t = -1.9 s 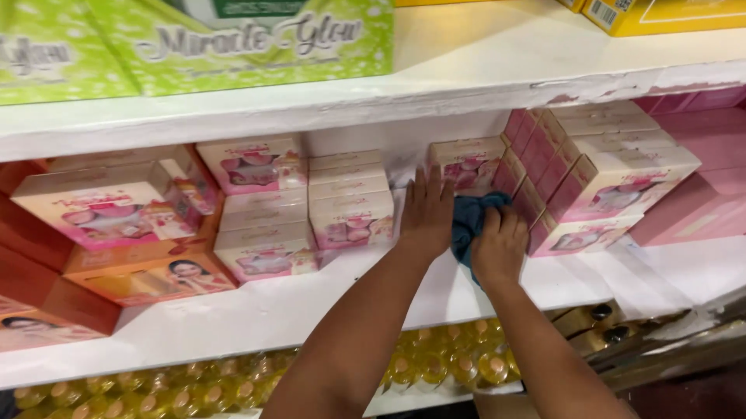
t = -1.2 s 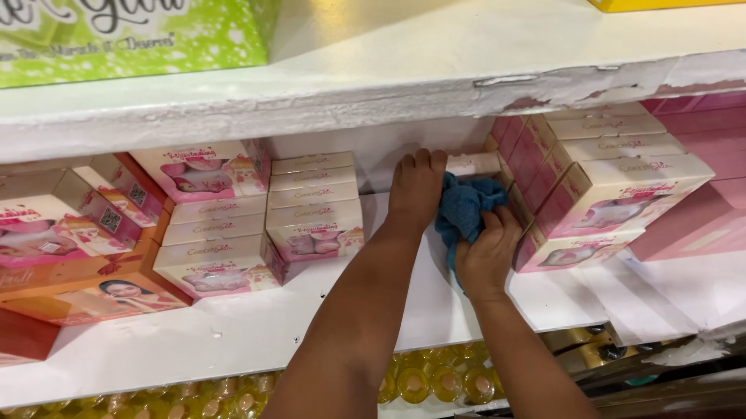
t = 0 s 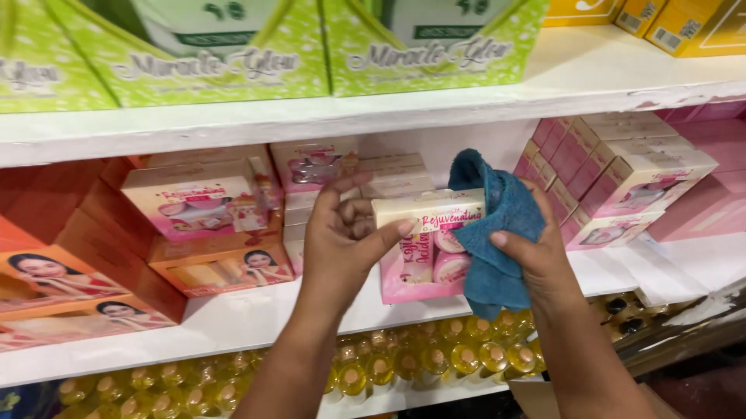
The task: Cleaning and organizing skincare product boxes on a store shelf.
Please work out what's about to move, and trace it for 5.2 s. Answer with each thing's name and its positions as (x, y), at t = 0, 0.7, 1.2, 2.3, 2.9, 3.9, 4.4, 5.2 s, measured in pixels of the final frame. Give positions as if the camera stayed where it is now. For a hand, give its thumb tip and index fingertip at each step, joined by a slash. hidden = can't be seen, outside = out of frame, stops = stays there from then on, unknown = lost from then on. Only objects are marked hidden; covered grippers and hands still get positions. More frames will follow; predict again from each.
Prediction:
blue cleaning cloth: (499, 233) (315, 255) (281, 254) (354, 209) (366, 222) (409, 240) (379, 319) (361, 334)
pink and cream skincare box: (429, 247) (321, 275) (282, 274) (249, 264) (275, 287) (295, 249) (311, 260) (315, 272)
left hand: (404, 226)/(370, 178) (348, 299)/(344, 264) (307, 290)/(307, 252) (268, 259)/(277, 232) (282, 267)/(295, 243) (314, 271)/(309, 242) (295, 258)/(292, 238) (304, 270)/(314, 258)
right hand: (493, 234)/(500, 181) (311, 276)/(284, 238) (260, 285)/(241, 248) (341, 237)/(354, 194) (342, 218)/(368, 192) (377, 235)/(425, 224) (362, 270)/(365, 237) (370, 258)/(341, 248)

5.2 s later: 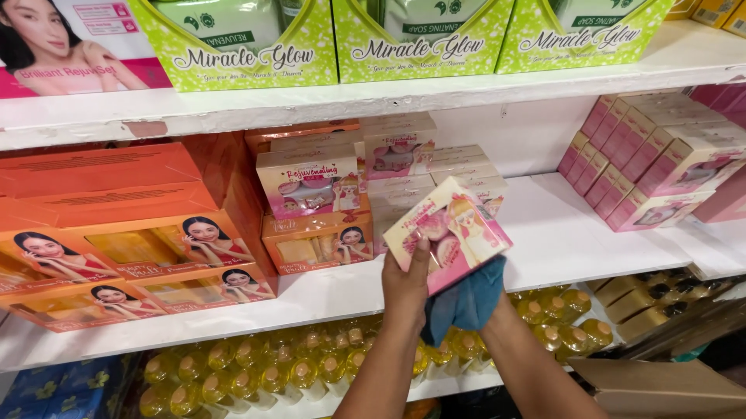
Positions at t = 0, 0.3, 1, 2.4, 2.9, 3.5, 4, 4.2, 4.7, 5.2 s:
blue cleaning cloth: (464, 300) (505, 268) (537, 253) (540, 222) (550, 226) (711, 189) outside outside (718, 130) (625, 123)
pink and cream skincare box: (448, 236) (433, 238) (492, 193) (476, 131) stops
pink and cream skincare box: (696, 166) (696, 166) (696, 166) (696, 166) (696, 166) (696, 166) (724, 156) (712, 161) (636, 142) (539, 175)
left hand: (422, 240)/(420, 232) (419, 241)/(400, 230) (480, 207)/(447, 184) (476, 170)/(450, 119) (489, 163)/(474, 124) (633, 178)/(641, 158) (692, 178)/(676, 151) (685, 184)/(675, 156) (615, 172)/(608, 147) (545, 190)/(530, 146)
right hand: (483, 228)/(448, 221) (508, 231)/(486, 221) (512, 212)/(519, 163) (497, 133)/(509, 122) (540, 219)/(545, 194) (708, 216)/(743, 192) outside outside (650, 165)/(703, 145) (579, 164)/(593, 130)

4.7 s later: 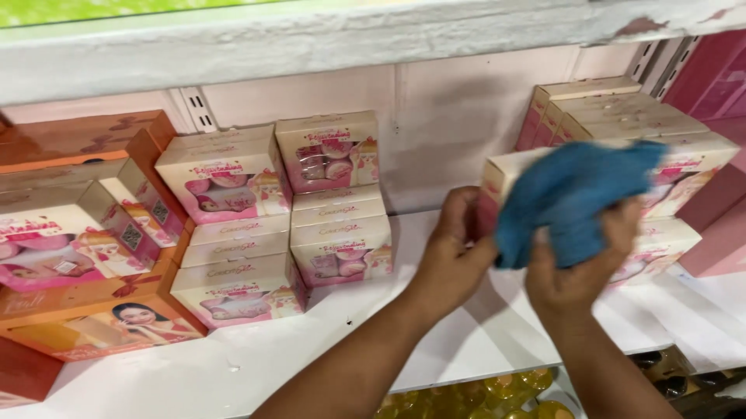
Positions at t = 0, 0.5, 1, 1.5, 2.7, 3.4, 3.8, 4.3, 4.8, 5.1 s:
blue cleaning cloth: (568, 200) (280, 210) outside outside (14, 207) outside outside (103, 320) (144, 333) (267, 236)
pink and cream skincare box: (519, 192) (379, 254) (295, 284) (229, 311) (288, 271) (300, 247) (311, 250) (287, 225) (307, 226) (322, 246)
left hand: (497, 236)/(487, 197) (355, 280)/(348, 203) (217, 328)/(234, 243) (122, 323)/(136, 254) (190, 294)/(203, 226) (210, 251)/(224, 206) (225, 257)/(240, 218) (156, 257)/(207, 224) (245, 269)/(230, 238) (261, 292)/(233, 242)
right hand: (545, 228)/(608, 205) (399, 239)/(400, 186) (290, 228)/(268, 173) (203, 284)/(154, 223) (299, 256)/(268, 212) (264, 246)/(269, 193) (272, 250)/(263, 194) (252, 347)/(246, 310) (272, 346)/(298, 301) (372, 243)/(393, 211)

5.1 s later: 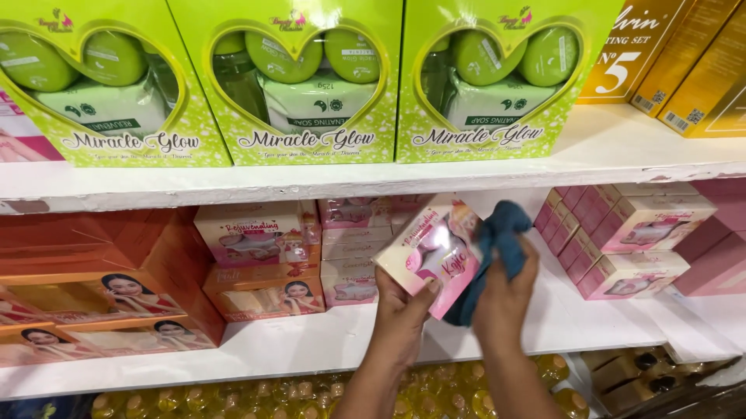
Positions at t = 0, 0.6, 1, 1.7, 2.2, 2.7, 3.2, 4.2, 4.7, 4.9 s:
blue cleaning cloth: (495, 250) (443, 346) (453, 230) (489, 251) (447, 259) (473, 293) (518, 268) (482, 292) stops
pink and cream skincare box: (431, 256) (433, 264) (468, 284) (440, 278) (418, 276) (411, 269) (444, 271) (442, 209) (424, 207) (426, 208)
left hand: (434, 282)/(396, 249) (405, 256)/(400, 249) (440, 272)/(435, 263) (430, 272)/(400, 248) (426, 272)/(401, 248) (396, 259)/(371, 234) (426, 265)/(398, 240) (415, 256)/(390, 230) (419, 258)/(393, 236) (421, 255)/(396, 236)
right hand: (495, 257)/(508, 238) (470, 287)/(443, 279) (497, 256)/(478, 248) (501, 265)/(501, 233) (447, 238)/(445, 217) (471, 256)/(468, 225) (515, 251)/(524, 236) (458, 218)/(468, 185) (443, 207)/(462, 190) (446, 208)/(466, 203)

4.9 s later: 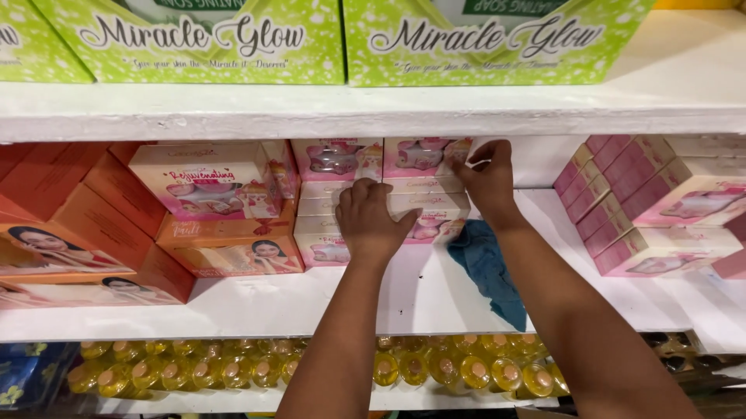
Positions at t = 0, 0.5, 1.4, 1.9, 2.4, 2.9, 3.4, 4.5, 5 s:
blue cleaning cloth: (485, 268) (501, 272) outside outside outside outside (639, 287) (323, 240) (372, 242)
pink and cream skincare box: (425, 157) (424, 140) stops
pink and cream skincare box: (694, 193) (694, 193) (694, 193) (691, 190) (667, 192) (648, 165) hidden (379, 198) (366, 222)
left hand: (417, 215)/(388, 191) (444, 205)/(430, 184) (702, 227)/(731, 154) (690, 213)/(712, 159) (657, 205)/(638, 166) (572, 219)/(558, 171) (469, 246)/(464, 207) (331, 218)/(314, 195) (352, 233)/(333, 201)
right hand: (452, 159)/(478, 153) (484, 295)/(503, 248) outside (723, 212)/outside (730, 213)/outside (648, 223)/(685, 185) (498, 272)/(525, 218) (359, 287)/(356, 234) (393, 264)/(397, 208)

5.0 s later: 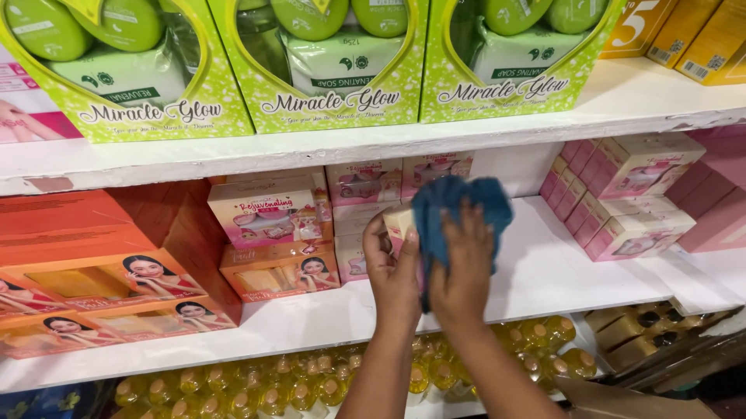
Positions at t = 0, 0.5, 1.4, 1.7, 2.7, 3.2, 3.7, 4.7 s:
blue cleaning cloth: (457, 219) (483, 243) (473, 274) (456, 276) (481, 262) (470, 300) (489, 285) (481, 251)
pink and cream skincare box: (410, 230) (420, 240) (406, 247) (403, 253) (422, 230) (413, 233) (424, 257) (387, 192)
left hand: (411, 234)/(389, 214) (390, 236)/(386, 227) (385, 262)/(372, 231) (377, 248)/(370, 242) (383, 229)/(386, 228) (375, 233)/(367, 227) (414, 256)/(368, 239) (372, 224)/(329, 210)
right hand: (444, 254)/(445, 210) (484, 232)/(498, 214) (460, 251)/(459, 232) (438, 289)/(454, 242) (499, 224)/(468, 216) (479, 248)/(452, 239) (478, 240)/(470, 236) (415, 203)/(416, 163)

